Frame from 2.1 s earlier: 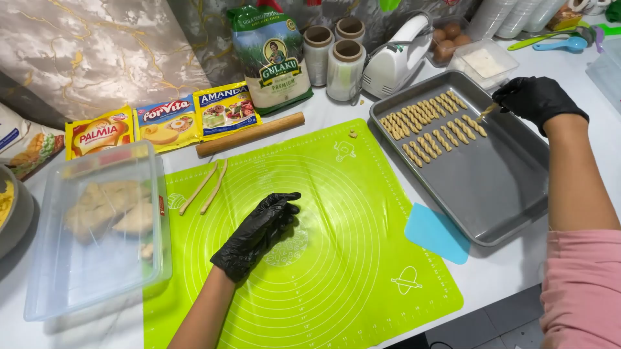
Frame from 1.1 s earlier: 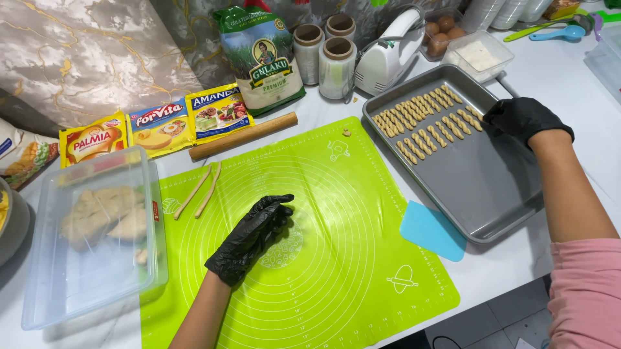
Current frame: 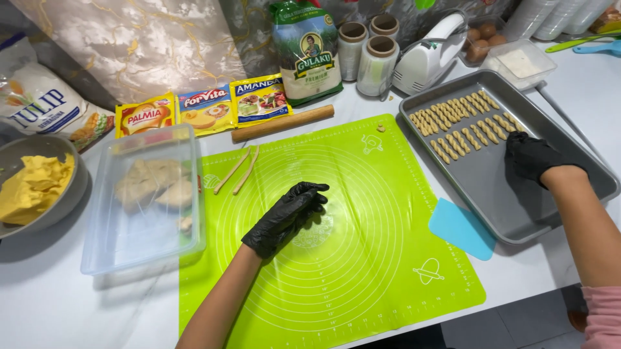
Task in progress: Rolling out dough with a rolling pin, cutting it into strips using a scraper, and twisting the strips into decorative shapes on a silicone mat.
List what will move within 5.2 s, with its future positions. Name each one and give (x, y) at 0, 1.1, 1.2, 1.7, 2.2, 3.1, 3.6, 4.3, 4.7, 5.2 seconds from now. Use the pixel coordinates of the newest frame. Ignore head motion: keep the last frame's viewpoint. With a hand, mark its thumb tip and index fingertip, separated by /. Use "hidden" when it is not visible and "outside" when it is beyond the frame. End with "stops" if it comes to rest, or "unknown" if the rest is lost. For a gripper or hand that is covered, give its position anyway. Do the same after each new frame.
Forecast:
thin dough strip: (247, 171) (247, 171) (245, 173) (273, 160) (291, 203) (306, 193) (299, 223) (298, 218) (293, 195) (283, 196)
left hand: (312, 194)/(325, 187) (256, 254)/(265, 229) (256, 255)/(263, 229) (255, 253)/(263, 228) (266, 253)/(242, 205) (317, 221)/(301, 175) (292, 261)/(274, 212) (302, 276)/(297, 233) (292, 224)/(283, 189) (292, 218)/(275, 183)
right hand: (504, 132)/(518, 136) (261, 149)/(246, 126) (256, 149)/(241, 122) (271, 142)/(266, 119) (318, 185)/(302, 160) (314, 212)/(304, 174) (335, 246)/(322, 213) (312, 251)/(301, 214) (300, 214)/(292, 178) (287, 217)/(277, 183)

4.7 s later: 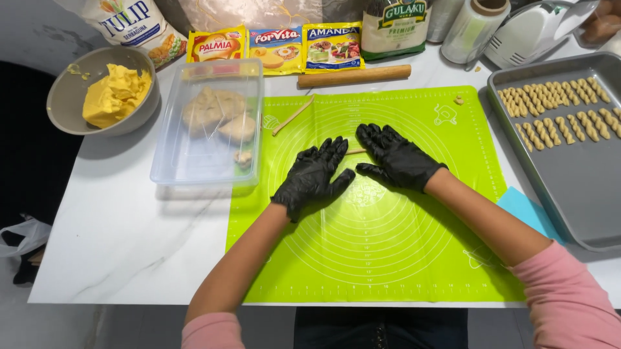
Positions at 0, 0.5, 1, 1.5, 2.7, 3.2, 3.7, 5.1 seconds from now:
thin dough strip: (356, 151) (345, 150) (348, 151) (371, 166) (375, 179) (385, 171) (383, 178) (375, 134)
left hand: (351, 179)/(348, 143) (351, 174)/(340, 134) (355, 176)/(343, 137) (331, 190)/(341, 163) (365, 243)/(369, 209) (376, 209)/(389, 200) (366, 231)/(376, 217) (375, 119)/(376, 68)
right hand: (359, 172)/(358, 134) (344, 172)/(340, 137) (352, 175)/(347, 139) (406, 166)/(402, 153) (392, 167)/(377, 143) (403, 163)/(389, 146) (401, 162)/(385, 146) (384, 137)/(365, 107)

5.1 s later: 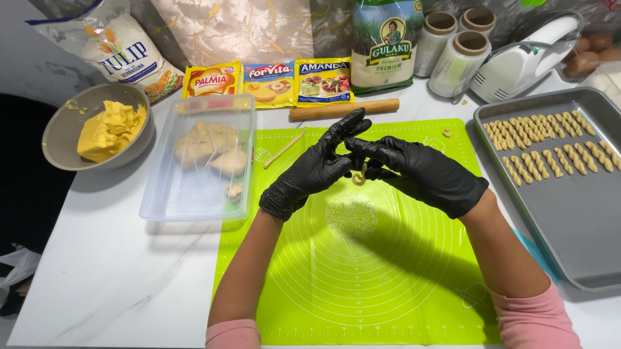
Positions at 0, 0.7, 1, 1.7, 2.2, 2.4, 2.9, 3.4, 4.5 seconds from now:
thin dough strip: (360, 174) (370, 175) (377, 172) (377, 163) (382, 157) (381, 160) (386, 163) (536, 183) (520, 186)
left hand: (359, 161)/(359, 112) (367, 173)/(345, 112) (382, 182)/(386, 149) (367, 150)/(378, 136) (367, 159)/(372, 133) (364, 160)/(373, 150) (374, 159)/(378, 162) (376, 171)/(385, 165) (383, 174)/(390, 164)
right hand: (369, 177)/(349, 149) (380, 168)/(363, 147) (390, 167)/(383, 157) (410, 163)/(395, 146) (409, 165)/(396, 148) (412, 160)/(396, 149) (411, 163)/(403, 148) (562, 165)/(551, 150) (545, 175)/(540, 158)

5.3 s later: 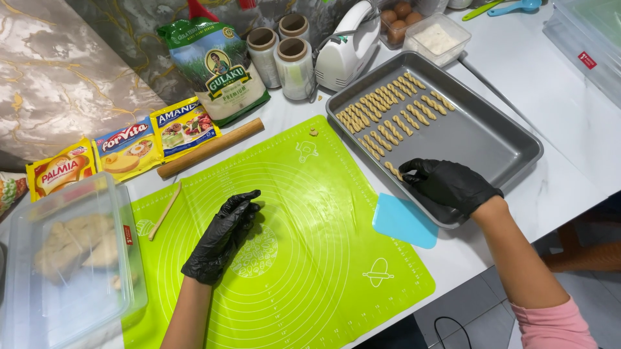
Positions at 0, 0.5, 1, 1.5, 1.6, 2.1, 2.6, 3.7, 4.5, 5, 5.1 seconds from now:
thin dough strip: (167, 211) (167, 211) (167, 211) (167, 211) (167, 211) (167, 211) (167, 211) (165, 210) (210, 232) (250, 235) (253, 232)
left hand: (248, 204)/(256, 191) (246, 208)/(254, 194) (246, 206)/(255, 193) (246, 209)/(254, 195) (246, 208)/(254, 195) (247, 205)/(257, 192) (218, 266)/(224, 239) (214, 268)/(219, 243) (181, 268)/(168, 238) (203, 268)/(194, 232) (249, 272)/(242, 235)
right hand: (409, 179)/(403, 170) (417, 187)/(411, 188) (408, 183)/(411, 182) (400, 174)/(392, 165) (396, 172)/(387, 162) (390, 166)/(375, 152) (286, 237)/(269, 218) (167, 188)/(170, 185) (211, 212)/(205, 207) (285, 228)/(276, 203) (271, 256)/(257, 222)

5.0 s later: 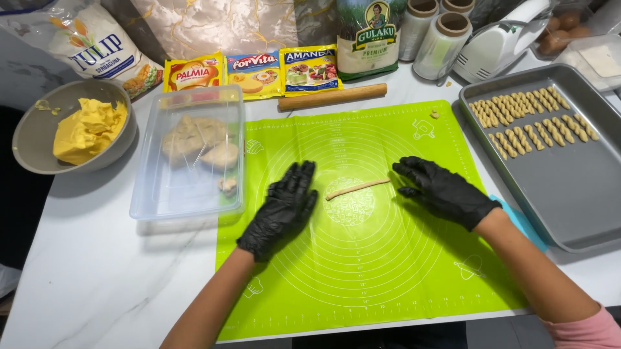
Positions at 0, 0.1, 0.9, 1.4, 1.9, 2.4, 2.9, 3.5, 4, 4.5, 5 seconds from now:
thin dough strip: (357, 187) (360, 186) (359, 193) (359, 190) (343, 173) (349, 182) (347, 173) (348, 188) (338, 175) (338, 175) (344, 179)
left hand: (314, 200)/(315, 164) (355, 218)/(357, 183) (348, 249)/(349, 209) (339, 246)/(339, 207) (358, 214)/(344, 163) (337, 225)/(332, 187) (335, 203)/(327, 167) (362, 217)/(353, 174) (333, 219)/(321, 177) (312, 218)/(303, 182) (299, 206)/(303, 186)
right hand: (398, 192)/(391, 167) (375, 213)/(369, 178) (383, 231)/(375, 194) (393, 220)/(383, 186) (345, 202)/(339, 162) (377, 208)/(367, 175) (374, 170)/(366, 143) (351, 212)/(343, 176) (360, 196)/(352, 160) (377, 191)/(370, 156) (393, 172)/(379, 153)

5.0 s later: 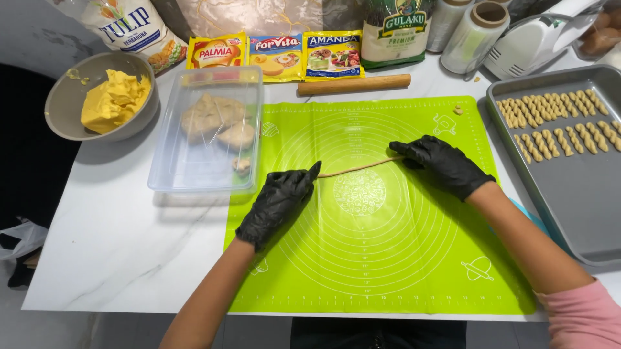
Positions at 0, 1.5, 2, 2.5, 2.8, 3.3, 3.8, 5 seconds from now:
thin dough strip: (357, 169) (377, 183) (372, 185) (368, 184) (368, 183) (371, 184) (375, 180) (393, 143)
left hand: (310, 192)/(315, 173) (347, 218)/(347, 184) (355, 255)/(353, 217) (338, 234)/(339, 199) (358, 254)/(361, 217) (376, 227)/(389, 219) (373, 233)/(380, 223) (391, 132)/(400, 113)
right hand: (408, 166)/(396, 145) (414, 221)/(405, 186) (396, 183)/(387, 151) (407, 201)/(397, 167) (384, 173)/(372, 147) (368, 159)/(357, 140) (390, 167)/(371, 148) (401, 139)/(392, 127)

